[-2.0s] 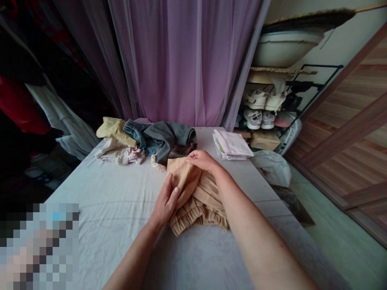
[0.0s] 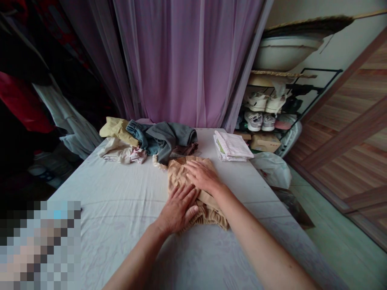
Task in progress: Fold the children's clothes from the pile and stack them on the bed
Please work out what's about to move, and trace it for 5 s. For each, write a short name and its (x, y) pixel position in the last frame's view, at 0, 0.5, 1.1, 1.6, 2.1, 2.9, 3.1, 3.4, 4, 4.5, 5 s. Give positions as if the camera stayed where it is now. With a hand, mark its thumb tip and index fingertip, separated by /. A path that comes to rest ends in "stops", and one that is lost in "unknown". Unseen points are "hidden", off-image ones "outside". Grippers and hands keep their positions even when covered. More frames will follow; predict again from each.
tan children's pants: (198, 196) (197, 194) (197, 194) (193, 194) (194, 194) (195, 195) (196, 194) (196, 194) (203, 204) (194, 189) (193, 192)
left hand: (197, 207)/(197, 190) (191, 204)/(193, 203) (191, 205)/(193, 203) (187, 203)/(190, 202) (192, 209)/(190, 193) (192, 210)/(191, 197) (178, 203)/(186, 196) (167, 214)/(185, 207) (185, 213)/(185, 225) (175, 176)/(173, 183) (194, 193)/(192, 178)
right hand: (189, 174)/(183, 167) (194, 163)/(195, 169) (190, 170)/(194, 171) (187, 162)/(189, 165) (180, 166)/(175, 162) (180, 172)/(176, 165) (210, 176)/(199, 170) (237, 206)/(215, 198) (237, 215)/(227, 219) (218, 177)/(214, 173) (195, 188)/(192, 177)

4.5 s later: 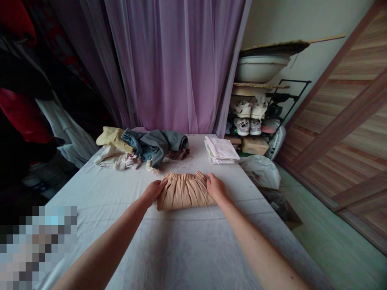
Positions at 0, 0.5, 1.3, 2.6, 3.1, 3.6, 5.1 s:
tan children's pants: (186, 192) (184, 194) (187, 192) (217, 137) hidden hidden (224, 147)
left hand: (167, 179)/(166, 186) (185, 194)/(184, 181) (163, 189)/(158, 192) (211, 122)/(210, 108) (174, 178)/(175, 168) (173, 184)/(176, 179) (167, 204)/(170, 194)
right hand: (208, 179)/(205, 175) (186, 190)/(184, 180) (199, 184)/(203, 186) (225, 150)/(230, 146) unknown

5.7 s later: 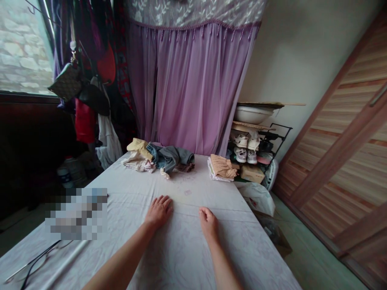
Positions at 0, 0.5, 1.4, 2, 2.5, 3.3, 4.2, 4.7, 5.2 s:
gray leggings with lace cuffs: (174, 155) (174, 155) (174, 155) (178, 159) (176, 181) (185, 189) (194, 201) stops
left hand: (171, 208)/(173, 201) (170, 209)/(173, 201) (168, 182)/(170, 177) (185, 183)/(187, 185) (172, 176)/(171, 181) (180, 173)/(181, 175) (186, 174)/(183, 178) (189, 171)/(194, 162) (186, 161)/(187, 162)
right hand: (201, 211)/(198, 210) (199, 199)/(198, 199) (205, 188)/(204, 186) (208, 189)/(207, 187) (214, 190)/(214, 188) (212, 189)/(211, 187) (218, 190)/(220, 192) stops

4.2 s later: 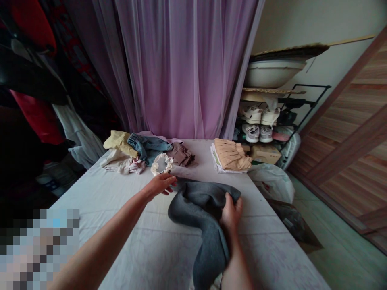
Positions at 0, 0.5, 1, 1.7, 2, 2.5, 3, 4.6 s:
gray leggings with lace cuffs: (197, 205) (198, 205) (197, 204) (196, 204) (196, 205) (193, 201) (184, 195) (182, 155)
brown children's garment: (181, 154) (187, 154) (181, 153) (148, 135) (143, 134) (139, 135) stops
left hand: (180, 178)/(177, 182) (187, 166)/(191, 153) (181, 153)/(184, 154) (136, 135)/(132, 133) (132, 144)/(126, 135) (160, 187)/(164, 177) (172, 178)/(171, 144) (146, 163)/(144, 158)
right hand: (227, 192)/(229, 192) (226, 194)/(227, 190) (225, 192)/(226, 190) (223, 191)/(225, 191) (223, 191)/(225, 189) (218, 191)/(222, 182) (183, 177)/(178, 151) (213, 177)/(211, 173)

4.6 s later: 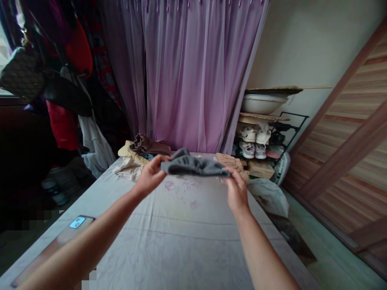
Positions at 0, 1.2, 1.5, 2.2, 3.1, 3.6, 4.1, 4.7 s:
gray leggings with lace cuffs: (192, 165) (207, 203) (205, 204) (197, 223) (200, 225) (197, 224) (204, 228) (207, 203)
left hand: (171, 169)/(169, 165) (185, 177)/(184, 182) (177, 171)/(176, 171) (162, 178)/(159, 165) (190, 203)/(191, 199) (180, 195)/(180, 194) (187, 194)/(191, 198) (153, 157)/(153, 157)
right hand: (221, 184)/(219, 181) (202, 236)/(199, 228) (204, 239)/(197, 239) (227, 220)/(223, 218) (242, 226)/(243, 226) (227, 226)/(222, 221) (242, 230)/(235, 229) (237, 189)/(236, 185)

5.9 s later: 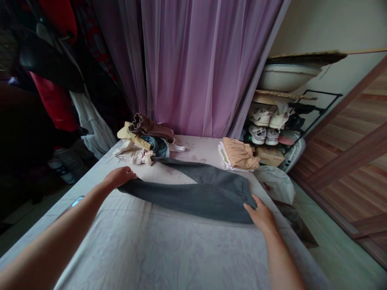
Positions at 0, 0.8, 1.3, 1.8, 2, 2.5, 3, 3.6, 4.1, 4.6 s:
gray leggings with lace cuffs: (206, 191) (199, 193) (194, 195) (195, 198) (195, 198) (193, 197) (196, 194) (198, 196) stops
left hand: (137, 173)/(132, 174) (126, 186)/(123, 176) (130, 190)/(125, 177) (125, 190)/(129, 194) (127, 190)/(129, 198) (128, 190)/(128, 188) (127, 189)/(124, 177) stops
right hand: (247, 202)/(252, 195) (202, 191)/(197, 186) (199, 190)/(197, 188) (210, 198)/(204, 200) (209, 191)/(205, 191) (206, 187)/(205, 188) (218, 188)/(217, 184) (244, 193)/(249, 192) (250, 193)/(256, 191) unknown

